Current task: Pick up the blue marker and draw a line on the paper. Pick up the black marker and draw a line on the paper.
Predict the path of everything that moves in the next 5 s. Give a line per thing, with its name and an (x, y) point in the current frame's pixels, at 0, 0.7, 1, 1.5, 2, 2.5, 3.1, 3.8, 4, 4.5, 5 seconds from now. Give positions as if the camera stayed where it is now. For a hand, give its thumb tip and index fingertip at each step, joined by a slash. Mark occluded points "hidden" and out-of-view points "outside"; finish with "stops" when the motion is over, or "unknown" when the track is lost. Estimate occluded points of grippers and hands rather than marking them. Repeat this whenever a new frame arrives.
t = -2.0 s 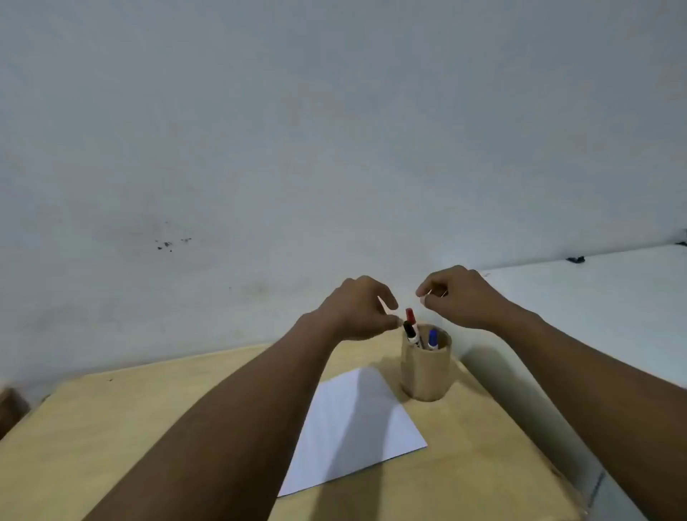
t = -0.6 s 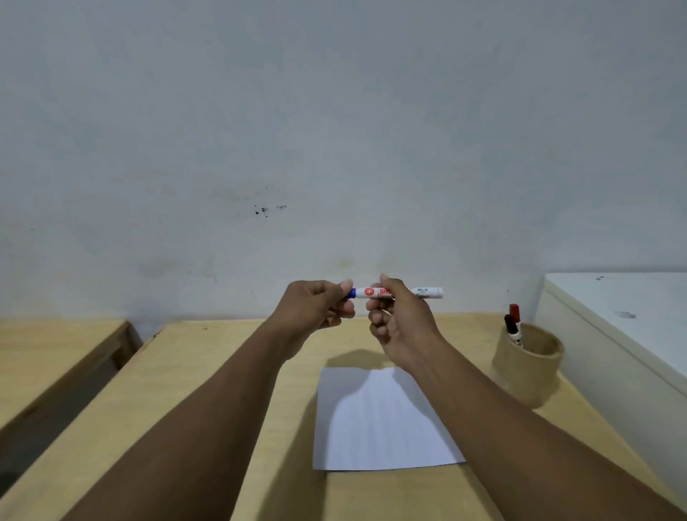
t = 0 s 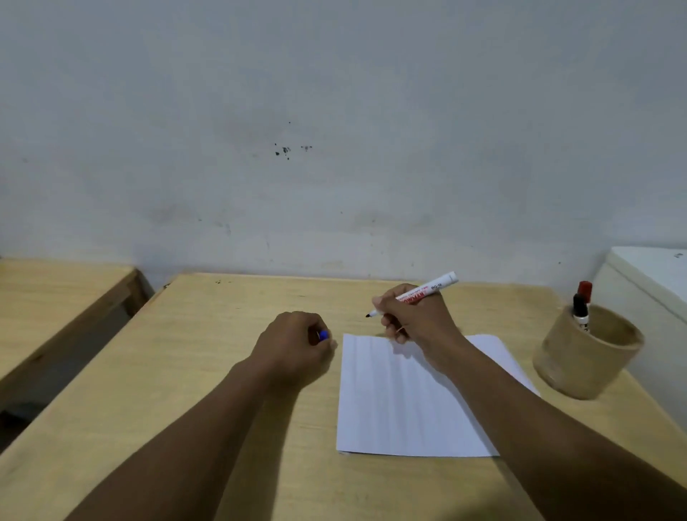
blue marker: (414, 294) (384, 321) (382, 321) (405, 301) (462, 254) (518, 257) (604, 306) (614, 332) stops
black marker: (581, 315) (581, 315) (581, 315) (581, 315) (581, 315) (581, 315) (581, 315) (572, 307) (541, 248) (412, 281) (420, 287)
blue marker cap: (323, 334) (324, 340) (323, 339) (322, 333) (372, 258) (457, 257) (578, 258) (622, 329) stops
black marker cap: (580, 305) (580, 305) (580, 305) (580, 305) (580, 305) (580, 305) (580, 305) (567, 286) (517, 225) (364, 274) (321, 342)
left hand: (330, 342)/(325, 347) (353, 358)/(331, 325) (353, 357)/(331, 325) (333, 341)/(327, 343) (372, 250)/(374, 263) (463, 249)/(464, 264) (609, 268)/(581, 271) (569, 269)/(573, 264) (518, 211)/(520, 219) (359, 262)/(357, 280) (315, 333)/(319, 343)
right hand: (376, 302)/(384, 306) (351, 329)/(358, 332) (347, 330)/(356, 334) (372, 303)/(376, 306) (434, 252)/(433, 261) (487, 246)/(482, 256) (684, 282)/(667, 305) (667, 261)/(650, 278) (561, 243)/(541, 280) (405, 260)/(394, 282) (400, 284)/(389, 289)

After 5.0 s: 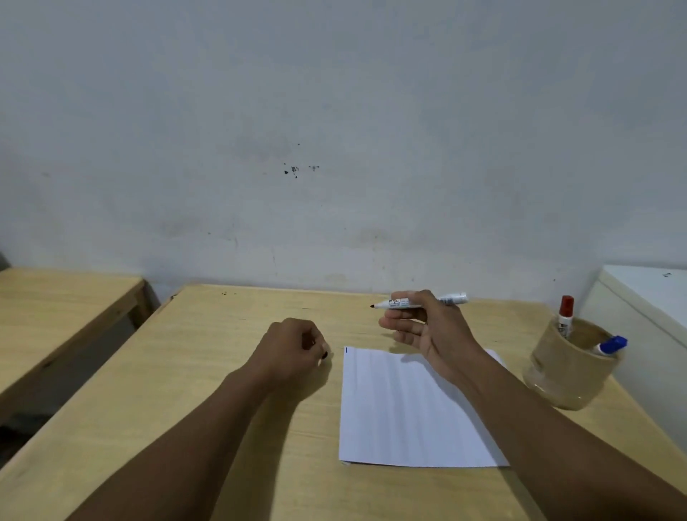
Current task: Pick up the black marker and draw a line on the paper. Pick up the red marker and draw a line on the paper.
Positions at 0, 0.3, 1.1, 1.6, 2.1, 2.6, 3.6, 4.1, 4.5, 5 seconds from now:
black marker: (421, 301) (400, 319) (385, 333) (403, 322) (475, 278) (551, 278) (577, 326) (601, 339) stops
red marker: (565, 318) (565, 318) (565, 318) (565, 318) (565, 318) hidden hidden (571, 319) (483, 245) (405, 288)
black marker cap: (324, 353) (318, 352) (325, 356) (327, 350) (396, 278) (492, 281) (579, 314) (608, 332) stops
red marker cap: (567, 306) (567, 306) (567, 306) (567, 306) (567, 306) hidden hidden (564, 295) (466, 235) (341, 292)
left hand: (319, 344)/(323, 354) (337, 354)/(330, 360) (352, 365)/(333, 342) (339, 357)/(332, 356) (397, 270)/(396, 283) (499, 270)/(491, 285) (608, 303)/(582, 301) (571, 295)/(557, 301) (463, 226)/(462, 237) (336, 281)/(334, 304)
right hand: (402, 298)/(392, 302) (370, 323)/(369, 327) (354, 342)/(359, 346) (370, 324)/(372, 330) (449, 273)/(444, 276) (526, 266)/(516, 277) (658, 293)/(640, 310) (628, 287)/(615, 301) (490, 245)/(464, 285) (392, 278)/(384, 287)

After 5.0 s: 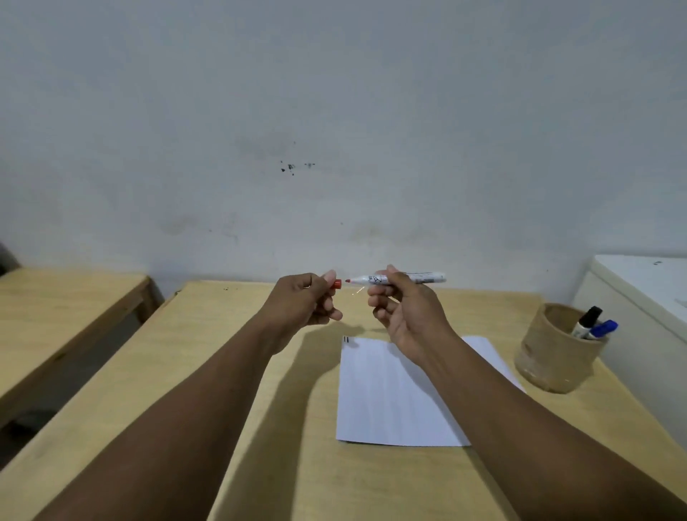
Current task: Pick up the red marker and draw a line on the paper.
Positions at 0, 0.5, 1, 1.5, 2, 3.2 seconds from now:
red marker: (397, 278) (392, 310) (388, 321) (387, 321) (425, 277) (514, 257)
red marker cap: (336, 284) (318, 339) (319, 342) (320, 343) hidden (476, 237)
left hand: (331, 273)/(330, 295) (325, 346)/(317, 347) (347, 357)/(323, 335) (348, 358)/(322, 335) (334, 302)/(329, 311) (481, 231)/(475, 239)
right hand: (385, 269)/(377, 278) (374, 313)/(369, 319) (359, 328)/(362, 333) (359, 336)/(363, 340) (399, 278)/(395, 285) (554, 245)/(543, 285)

